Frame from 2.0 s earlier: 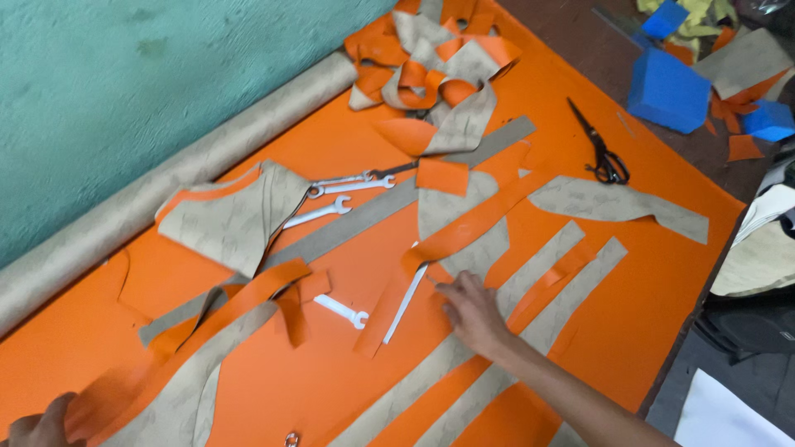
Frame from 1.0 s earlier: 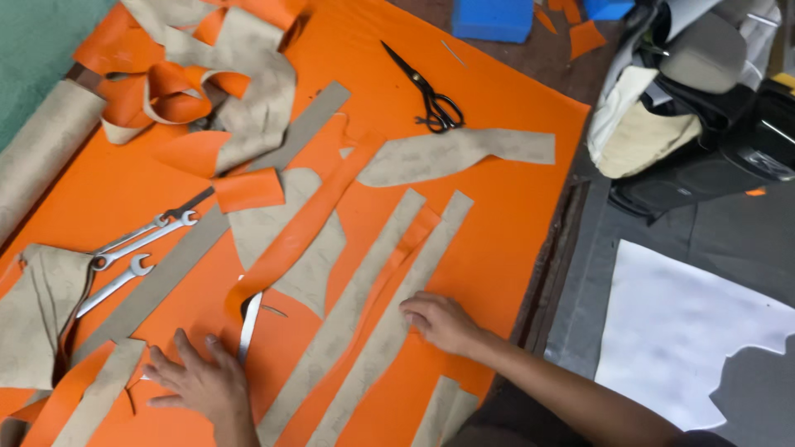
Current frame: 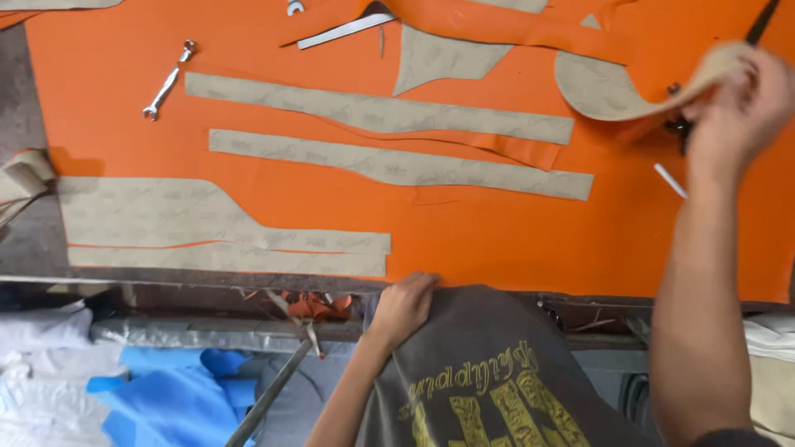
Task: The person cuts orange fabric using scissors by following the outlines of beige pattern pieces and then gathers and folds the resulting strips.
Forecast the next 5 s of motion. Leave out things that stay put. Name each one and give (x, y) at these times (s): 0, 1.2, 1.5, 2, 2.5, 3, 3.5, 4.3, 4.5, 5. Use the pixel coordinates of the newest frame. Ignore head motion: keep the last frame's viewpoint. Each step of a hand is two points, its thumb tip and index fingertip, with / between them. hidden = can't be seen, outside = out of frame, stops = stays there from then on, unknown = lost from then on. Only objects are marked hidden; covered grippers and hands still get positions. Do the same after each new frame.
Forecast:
shiny combination wrench: (169, 81) (169, 81) (169, 81) (176, 106) (158, 121) (120, 229) (104, 220) stops
short beige and orange fabric piece: (640, 104) (595, 84) stops
folded bundle of beige and orange strips: (22, 180) (22, 180) (22, 180) (22, 180) (22, 180) (22, 180) (3, 222) hidden hidden hidden
left hand: (430, 293)/(436, 282) (258, 288)/(239, 274) (138, 275)/(106, 272) (100, 264)/(75, 266) (89, 265)/(80, 265) (80, 270)/(74, 268) (49, 218)/(4, 204) (12, 221)/outside (120, 244)/(101, 227) (254, 262)/(255, 245)
right hand: (718, 90)/(722, 71) (328, 256)/(323, 246) (233, 209)/(229, 199) (160, 108)/(157, 101) (147, 119)/(149, 114) (119, 226)/(113, 218) (161, 220)/(160, 210) (267, 251)/(264, 230) (323, 261)/(325, 241) (408, 256)/(411, 240)

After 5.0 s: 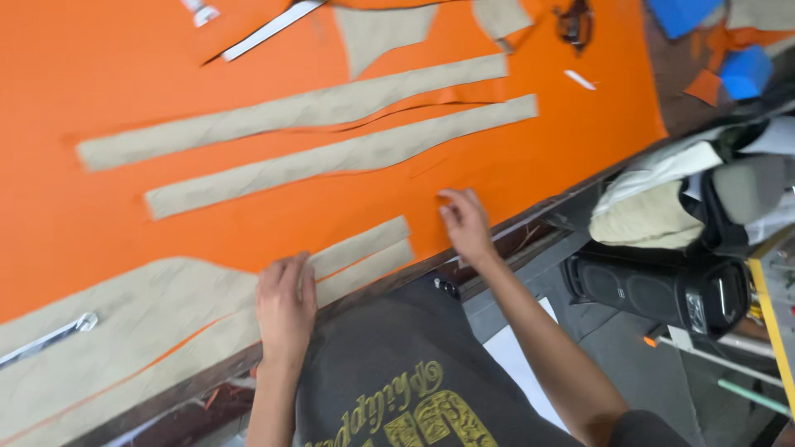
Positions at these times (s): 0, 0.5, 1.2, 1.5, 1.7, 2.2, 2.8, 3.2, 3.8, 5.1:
black tailor scissors: (576, 20) (576, 20) (607, 17) (637, 25) (560, 153) (473, 311) (473, 305) (471, 299) (471, 294) (511, 228)
left hand: (315, 271)/(309, 252) (379, 266)/(375, 253) (417, 267)/(423, 234) (413, 276)/(426, 240) (408, 273)/(424, 239) (421, 265)/(438, 239) (423, 267)/(444, 240) (423, 267)/(445, 241) (422, 268)/(442, 242) (423, 267)/(441, 248)
right hand: (445, 206)/(443, 190) (603, 62)/(607, 55) (600, 5)/(601, 8) (628, 27)/(622, 39) (584, 201)/(575, 200) (502, 345)/(483, 337) (497, 346)/(482, 328) (495, 338)/(481, 319) (493, 332)/(477, 317) (551, 218)/(532, 222)

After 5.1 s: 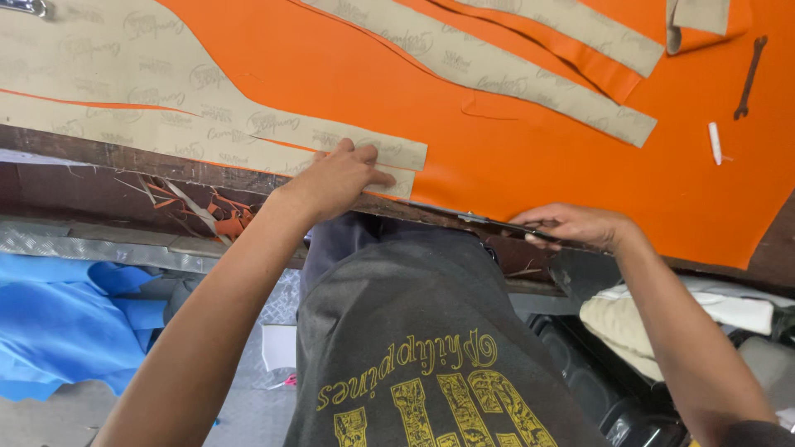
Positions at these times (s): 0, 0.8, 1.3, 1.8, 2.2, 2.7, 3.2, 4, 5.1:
black tailor scissors: (484, 222) (475, 222) (462, 215) (456, 216) (443, 215) (441, 219) (429, 217) (429, 211) (400, 206)
left hand: (358, 189)/(391, 185) (363, 197)/(396, 184) (366, 194)/(399, 187) (370, 190)/(401, 189) (372, 191)/(401, 189) (379, 193)/(401, 192) (379, 197)/(400, 193) (424, 182)/(424, 184) (248, 180)/(210, 159)
right hand: (528, 236)/(509, 231) (517, 238)/(501, 226) (508, 233)/(490, 221) (499, 228)/(479, 218) (487, 228)/(464, 220) (471, 227)/(447, 222) (459, 224)/(434, 220) (451, 221)/(432, 214) (435, 219)/(417, 214)

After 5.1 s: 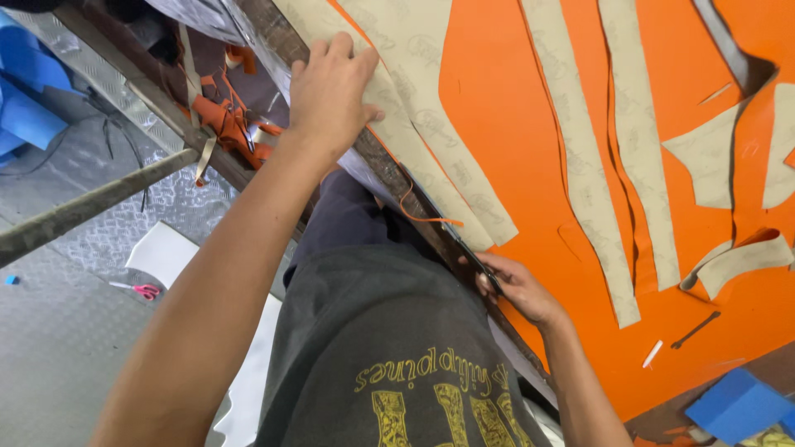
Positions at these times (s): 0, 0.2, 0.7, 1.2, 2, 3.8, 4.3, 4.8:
black tailor scissors: (457, 242) (456, 239) (446, 228) (433, 212) (417, 204) hidden (552, 191) (552, 191)
left hand: (378, 117)/(369, 69) (378, 117)/(371, 66) (377, 120)/(372, 71) (369, 106)/(366, 75) (343, 69)/(351, 65) (278, 47)/(275, 37) outside outside
right hand: (481, 278)/(463, 259) (475, 276)/(459, 259) (465, 261)/(449, 246) (459, 251)/(441, 236) (445, 242)/(428, 229) unknown

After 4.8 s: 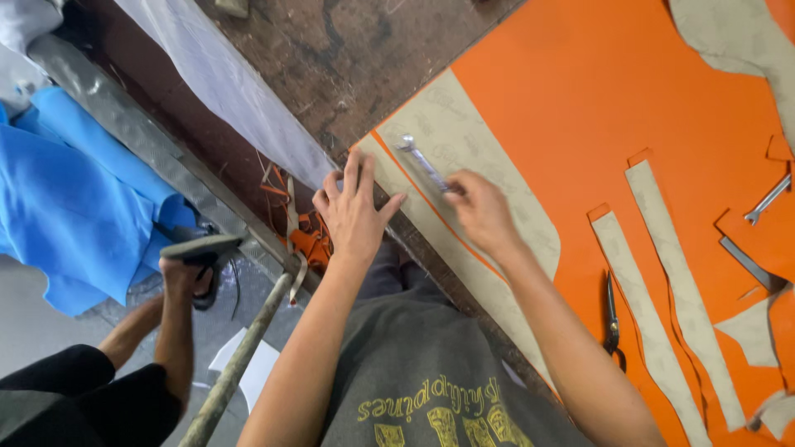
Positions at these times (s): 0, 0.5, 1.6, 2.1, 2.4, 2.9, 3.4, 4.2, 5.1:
shiny combination wrench: (430, 170) (404, 176) (402, 165) stops
matte silver combination wrench: (771, 197) (771, 197) (771, 197) (771, 197) (771, 197) (771, 197) (771, 197) (746, 210) hidden
loose orange fabric strip: (764, 246) (764, 246) (764, 246) (764, 246) (764, 246) (764, 246) (764, 246) (753, 250) (785, 335)
left hand: (401, 200)/(367, 158) (406, 206)/(367, 159) (475, 292)/(469, 265) (473, 278)/(461, 247) (477, 290)/(461, 250) (492, 311)/(469, 257) (486, 313)/(466, 263) (497, 305)/(471, 259) (497, 311)/(466, 254)
right hand: (449, 195)/(451, 183) (422, 202)/(419, 183) (511, 331)/(518, 313) (510, 330)/(516, 311) (506, 329)/(512, 309) (546, 350)/(554, 332) (720, 311)/(731, 303) (740, 199)/(755, 198) (753, 279)/(758, 279)

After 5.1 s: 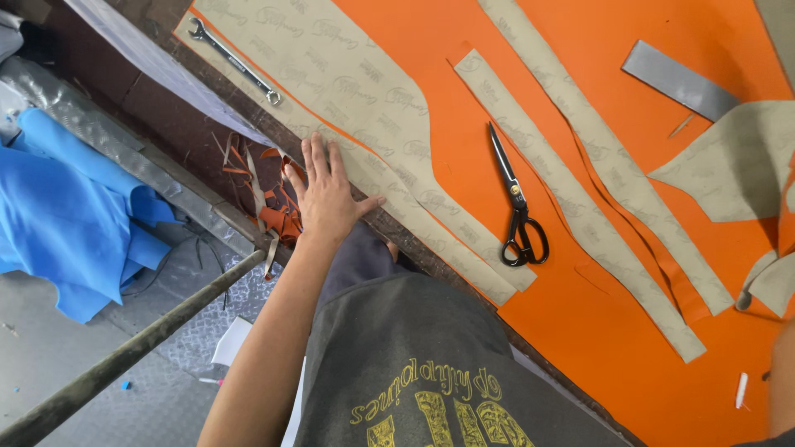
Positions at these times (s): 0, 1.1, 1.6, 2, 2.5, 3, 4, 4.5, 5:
black tailor scissors: (517, 199) (517, 199) (517, 199) (517, 199) (517, 199) (517, 199) (518, 167) (528, 159) hidden
matte silver combination wrench: hidden (744, 131) (411, 218) (370, 228) (328, 217) stops
loose orange fabric strip: (764, 143) (699, 146) (668, 177) (668, 177) hidden hidden hidden hidden hidden
left hand: (387, 204)/(329, 141) (385, 206)/(330, 142) (390, 213)/(337, 150) (388, 212)/(332, 151) (456, 255)/(468, 244) (462, 254)/(467, 249) (467, 257)/(487, 249) (478, 260)/(502, 251) (497, 286)/(521, 276)
right hand: (726, 108)/(733, 106) (734, 239)/(737, 234) (459, 240)/(454, 235) (431, 244)/(436, 227) (496, 271)/(509, 253) (497, 261)/(508, 247) (549, 203)/(567, 192) (541, 213)/(560, 200) (488, 213)/(499, 208)

